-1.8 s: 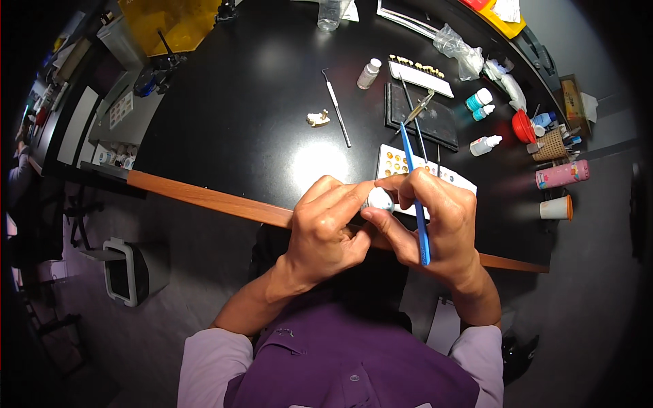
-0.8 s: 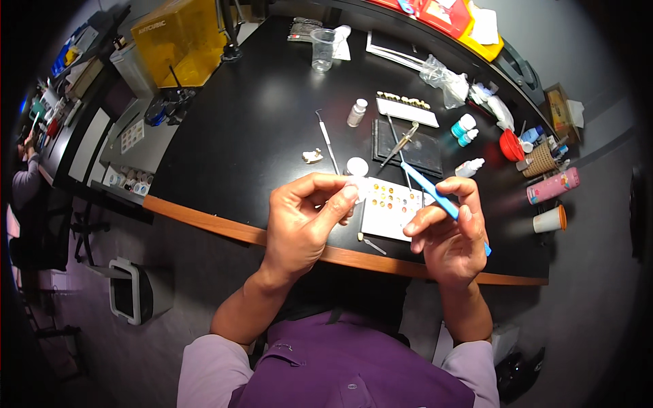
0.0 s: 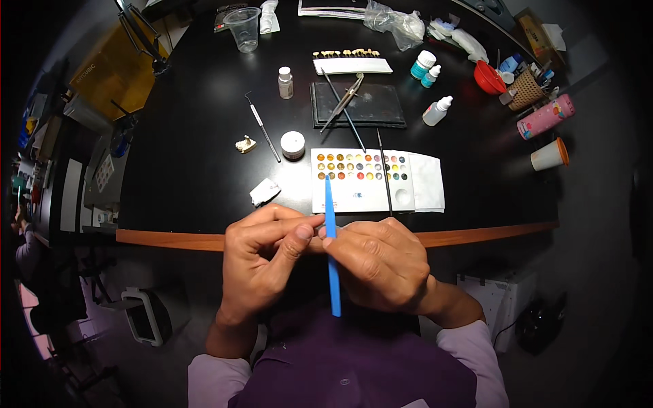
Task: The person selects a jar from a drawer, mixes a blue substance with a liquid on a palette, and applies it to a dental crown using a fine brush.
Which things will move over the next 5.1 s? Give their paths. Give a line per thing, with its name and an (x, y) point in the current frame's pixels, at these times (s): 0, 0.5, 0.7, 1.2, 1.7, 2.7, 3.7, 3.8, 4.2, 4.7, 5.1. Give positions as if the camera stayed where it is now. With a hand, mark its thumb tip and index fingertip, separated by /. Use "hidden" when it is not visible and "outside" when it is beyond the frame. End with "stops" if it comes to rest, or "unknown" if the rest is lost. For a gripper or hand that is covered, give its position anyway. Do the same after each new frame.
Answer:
blue plastic spatula: (332, 245) (339, 226) (347, 224) (325, 210) (331, 210) (321, 217) (326, 206) (327, 207) (316, 199) (375, 111) (379, 87)
fine black brush: (385, 173) (385, 173) (385, 173) (384, 186) (453, 200) (405, 219) (411, 220) (408, 220) (414, 217) (465, 218) (453, 229)
left hand: (307, 224)/(315, 214) (329, 258)/(343, 222) (337, 261)/(344, 224) (317, 244)/(321, 221) (313, 234)/(320, 220) (313, 225)/(320, 210) (306, 224)/(315, 198) (305, 225)/(315, 199) (300, 216)/(307, 191) (363, 135)/(364, 114) (384, 102)/(378, 86)
right hand: (336, 251)/(330, 238) (347, 252)/(339, 239) (366, 251)/(359, 233) (396, 191)/(390, 189) (426, 191)/(450, 185) (397, 224)/(401, 213) (408, 230)/(413, 217) (407, 232)/(411, 221) (409, 226)/(414, 215) (459, 222)/(465, 212) (440, 220)/(449, 215)

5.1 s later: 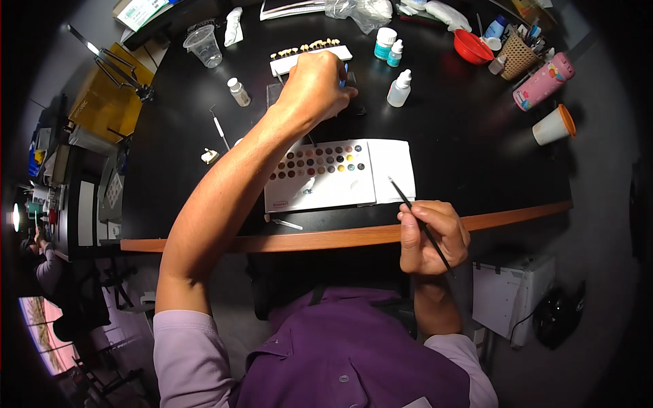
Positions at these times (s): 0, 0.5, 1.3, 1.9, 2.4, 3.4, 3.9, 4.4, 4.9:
blue plastic spatula: (345, 75) (344, 94) stops
fine black brush: (420, 223) (370, 233) (360, 234) (364, 231) (356, 235) (360, 230) (432, 199) (415, 90) (406, 119)
metal tweezers holding a dental crown: (296, 98) (296, 98) (296, 98) (304, 93) (305, 94) (312, 86) (290, 80) (279, 96) (289, 104)
left hand: (348, 91)/(340, 75) (343, 74)/(333, 65) (294, 87)/(282, 83) (302, 81)/(290, 77) (305, 89)/(290, 84) (304, 88)/(292, 87) (282, 93)/(270, 88) (273, 108)/(293, 67) (287, 121)/(299, 86)
right hand: (407, 213)/(416, 207) (354, 225)/(363, 221) (356, 231)/(353, 227) (357, 229)/(355, 226) (352, 234)/(345, 228) (359, 231)/(354, 225) (425, 198)/(430, 188) (389, 91)/(374, 78) (367, 108)/(383, 97)

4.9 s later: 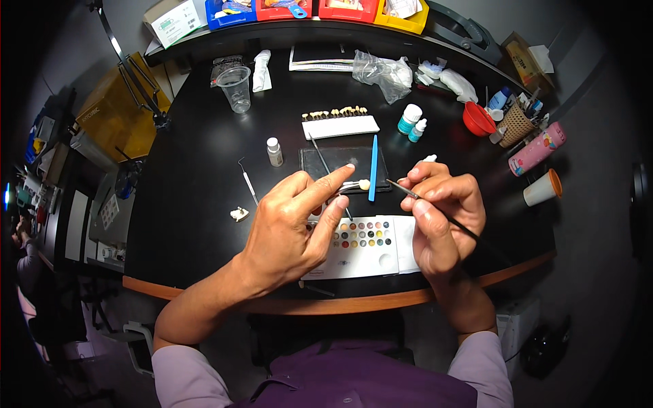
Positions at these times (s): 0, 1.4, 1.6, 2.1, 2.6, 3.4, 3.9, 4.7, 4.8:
fine black brush: (447, 217) (417, 270) stops
metal tweezers holding a dental crown: (344, 187) (356, 208) stops
left hand: (336, 199)/(352, 169) (355, 216)/(372, 203) (354, 216)/(371, 203) (355, 218)/(371, 204) (356, 219)/(370, 204) stops
right hand: (416, 204)/(432, 197) (389, 240)/(412, 240) stops

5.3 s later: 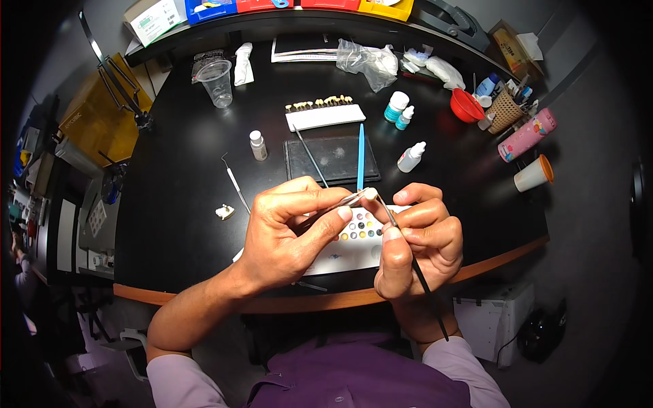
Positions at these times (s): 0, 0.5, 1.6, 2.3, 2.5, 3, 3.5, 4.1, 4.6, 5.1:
fine black brush: (413, 262) (412, 263) (410, 262) (408, 262) (410, 263) (410, 262) (405, 263) (404, 264) stops
right hand: (382, 232)/(406, 232) (382, 232)/(405, 231) (376, 232)/(403, 231) (377, 230)/(403, 230) (377, 231)/(402, 231) (377, 232)/(403, 230) (372, 232)/(400, 232) (370, 233)/(398, 232) stops

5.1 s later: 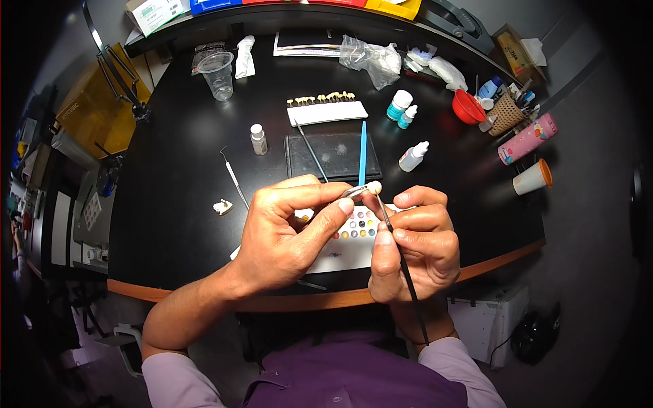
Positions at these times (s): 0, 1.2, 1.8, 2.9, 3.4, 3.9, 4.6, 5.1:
fine black brush: (403, 264) (408, 266) (421, 254) hidden hidden hidden (433, 245) (405, 275)
metal tweezers holding a dental crown: (349, 193) (349, 192) (350, 186) (294, 138) (306, 137) (319, 167) (332, 183) (334, 191)
left hand: (347, 208)/(359, 190) (346, 205)/(358, 190) (345, 200)/(352, 187) (301, 136)/(313, 134) (305, 145)/(319, 141) (317, 174)/(338, 162) (334, 193)/(355, 165) (332, 203)/(350, 189)
right hand: (371, 231)/(399, 229) (378, 235)/(406, 234) (397, 225)/(423, 218) unknown

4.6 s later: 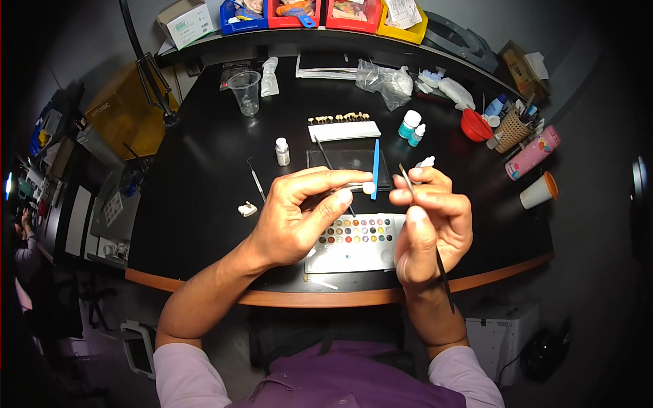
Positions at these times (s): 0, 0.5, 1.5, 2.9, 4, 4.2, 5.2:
fine black brush: (431, 240) (406, 267) stops
left hand: (346, 196)/(365, 173) (344, 204)/(360, 194) (347, 208)/(361, 195) (353, 208)/(364, 192) (351, 203)/(364, 192) stops
right hand: (409, 211)/(418, 196) (380, 230)/(399, 235) (376, 228)/(397, 233) (374, 228)/(390, 234) (373, 227)/(389, 231) (375, 225)/(393, 229) (377, 222)/(395, 228)

